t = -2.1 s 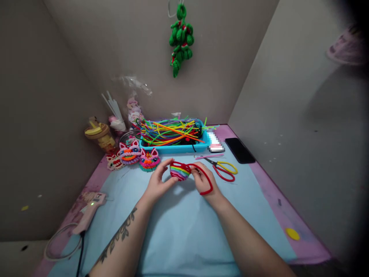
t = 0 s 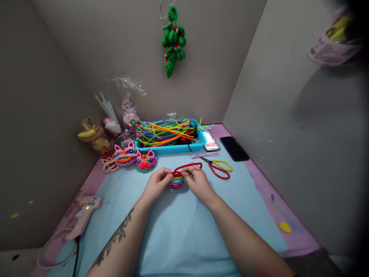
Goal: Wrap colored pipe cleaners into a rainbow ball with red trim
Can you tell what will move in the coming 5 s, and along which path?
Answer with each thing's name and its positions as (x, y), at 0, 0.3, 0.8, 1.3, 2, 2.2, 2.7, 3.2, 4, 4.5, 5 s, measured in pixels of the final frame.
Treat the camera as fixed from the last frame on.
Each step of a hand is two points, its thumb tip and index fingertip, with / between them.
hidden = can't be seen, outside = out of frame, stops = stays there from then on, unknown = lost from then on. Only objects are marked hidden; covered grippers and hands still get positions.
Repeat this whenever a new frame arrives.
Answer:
rainbow pipe cleaner ball with red tail: (176, 180) (175, 183) (177, 183) (179, 181) (177, 179) (177, 180) (178, 170) (174, 172) (176, 174) (174, 173) (172, 173)
left hand: (175, 175)/(173, 176) (170, 173)/(170, 176) (170, 173)/(171, 174) (172, 176)/(170, 175) (163, 170)/(164, 171) (161, 169)/(162, 170) (176, 178)/(169, 160) (181, 183)/(175, 163) (182, 185)/(178, 164) (181, 181)/(176, 163) (180, 180)/(174, 163)
right hand: (183, 172)/(182, 174) (181, 176)/(183, 177) (181, 177)/(181, 176) (181, 175)/(182, 174) (182, 174)/(181, 173) (181, 176)/(180, 175) (186, 170)/(187, 167) (182, 172)/(180, 171) (180, 179)/(181, 173) (179, 177)/(182, 169) (179, 175)/(179, 173)

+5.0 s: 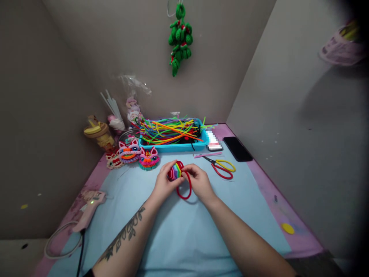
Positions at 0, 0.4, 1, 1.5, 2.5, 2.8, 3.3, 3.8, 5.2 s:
rainbow pipe cleaner ball with red tail: (176, 171) (176, 170) (179, 171) (179, 165) (181, 165) (182, 169) (185, 180) (183, 182) (182, 179)
left hand: (183, 178)/(178, 162) (183, 178)/(178, 160) (182, 180)/(182, 163) (182, 177)/(183, 183) (180, 178)/(179, 182) (178, 174)/(175, 166) (179, 176)/(179, 173) (180, 178)/(180, 174) (174, 171)/(174, 178)
right hand: (182, 173)/(182, 171) (186, 170)/(188, 168) (183, 173)/(186, 176) (183, 169)/(185, 171) (185, 167)/(187, 169) (186, 170)/(188, 164) (186, 173)/(182, 171) (185, 176)/(184, 175) (188, 169)/(187, 171)

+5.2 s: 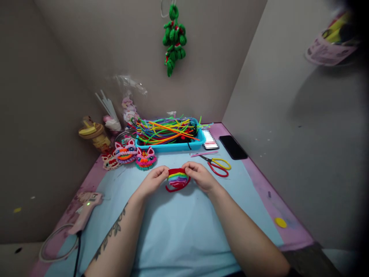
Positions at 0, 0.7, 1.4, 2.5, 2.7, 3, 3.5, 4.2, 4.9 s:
rainbow pipe cleaner ball with red tail: (178, 178) (178, 175) (179, 172) (172, 175) (172, 174) (172, 173) (172, 172) (175, 171) (180, 176)
left hand: (170, 171)/(171, 177) (173, 174)/(172, 179) (175, 177)/(176, 180) (171, 169)/(170, 175) (170, 168)/(169, 174) (170, 168)/(169, 174) (169, 168)/(169, 173) (170, 169)/(170, 173) (174, 173)/(175, 176)
right hand: (184, 168)/(183, 170) (184, 169)/(182, 164) (184, 171)/(184, 175) (194, 163)/(191, 163) (193, 163)/(190, 165) (192, 163)/(189, 165) (191, 165)/(186, 166) stops

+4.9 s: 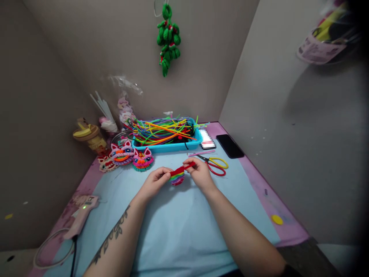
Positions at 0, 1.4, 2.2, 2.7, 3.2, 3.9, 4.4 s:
rainbow pipe cleaner ball with red tail: (177, 176) (175, 174) (174, 175) (174, 175) (175, 175) (176, 175) (171, 169)
right hand: (186, 166)/(184, 164) (182, 168)/(183, 167) (181, 167)/(182, 166) (184, 166)/(184, 164) (184, 166)/(182, 164) (182, 168)/(180, 168) (175, 175)/(170, 174)

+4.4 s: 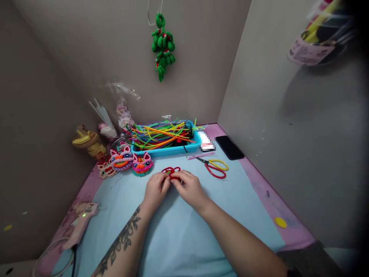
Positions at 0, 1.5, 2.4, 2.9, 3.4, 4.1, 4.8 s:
rainbow pipe cleaner ball with red tail: (170, 173) (164, 167) (172, 190) stops
left hand: (169, 178)/(170, 180) (168, 177)/(171, 174) (170, 181)/(169, 187) stops
right hand: (174, 179)/(169, 179) (173, 180)/(171, 176) (173, 181)/(176, 186) (173, 187)/(176, 192) (173, 184)/(175, 187) (173, 181)/(175, 187) (172, 184)/(176, 188)

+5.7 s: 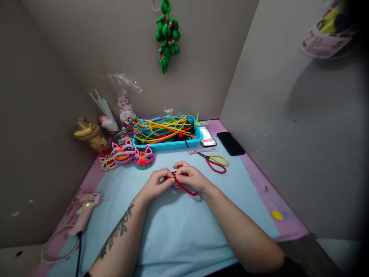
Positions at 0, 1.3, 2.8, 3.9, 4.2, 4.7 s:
rainbow pipe cleaner ball with red tail: (175, 181) (168, 167) (175, 172) (174, 174) stops
left hand: (176, 180)/(173, 184) (172, 173)/(172, 173) (173, 174)/(172, 179) (173, 174)/(172, 179) (168, 169)/(166, 174) (171, 170)/(169, 175)
right hand: (174, 177)/(178, 180) (176, 171)/(174, 170) (181, 166)/(182, 167) (178, 171)/(175, 165) (181, 169)/(180, 166) (189, 164)/(185, 166)

